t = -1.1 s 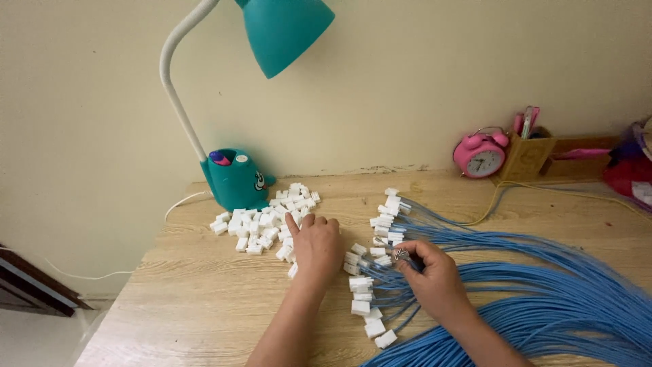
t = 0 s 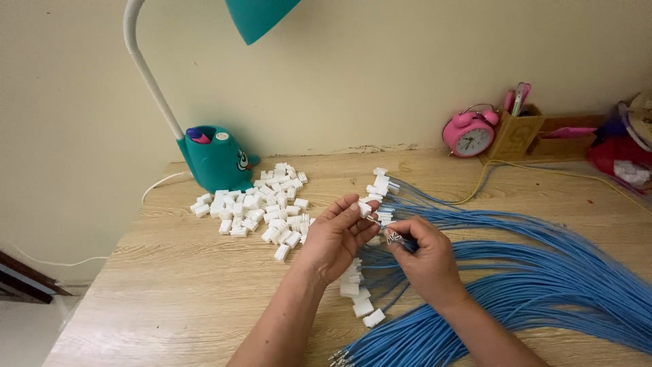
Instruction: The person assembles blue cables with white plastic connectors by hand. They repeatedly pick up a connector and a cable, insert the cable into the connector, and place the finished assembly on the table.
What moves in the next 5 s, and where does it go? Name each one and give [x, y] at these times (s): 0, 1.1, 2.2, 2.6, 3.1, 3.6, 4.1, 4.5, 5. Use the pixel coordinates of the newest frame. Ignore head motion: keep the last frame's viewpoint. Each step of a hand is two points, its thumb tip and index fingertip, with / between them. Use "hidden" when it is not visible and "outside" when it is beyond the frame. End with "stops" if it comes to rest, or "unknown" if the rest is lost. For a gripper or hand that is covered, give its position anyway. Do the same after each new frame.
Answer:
bunch of blue cables with metal terminals: [404, 244] [407, 240] [411, 240] [413, 240] [413, 239] [413, 240] [414, 234] [417, 230] [410, 234]
white plastic connector: [365, 209] [373, 209] [373, 214] [377, 216] [385, 218] [379, 215] [379, 214] [367, 222] [363, 228]
left hand: [359, 207]/[356, 201] [365, 209]/[361, 203] [370, 211]/[368, 205] [372, 213]/[370, 205] [382, 216]/[379, 212] [382, 217]/[382, 207] [383, 218]/[380, 204] [396, 225]/[387, 208] [390, 218]/[396, 214]
right hand: [388, 240]/[386, 232] [394, 240]/[392, 239] [389, 234]/[387, 232] [389, 235]/[389, 236] [392, 230]/[391, 235] [392, 232]/[394, 242] [393, 220]/[390, 230] [393, 223]/[388, 235] [386, 226]/[385, 230]

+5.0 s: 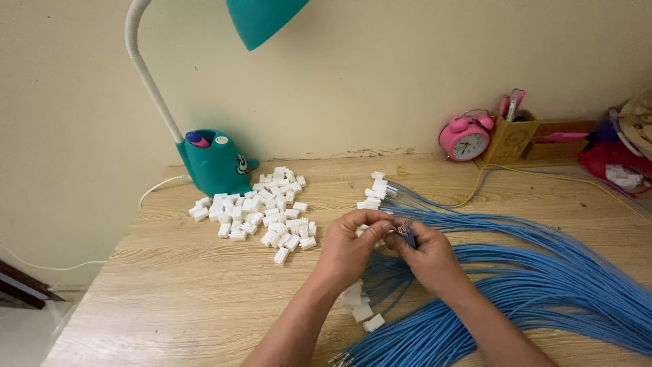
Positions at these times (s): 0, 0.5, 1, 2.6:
left hand: [390, 220]/[395, 215] [376, 211]/[382, 215] [308, 229]/[310, 217] [349, 209]/[352, 198]

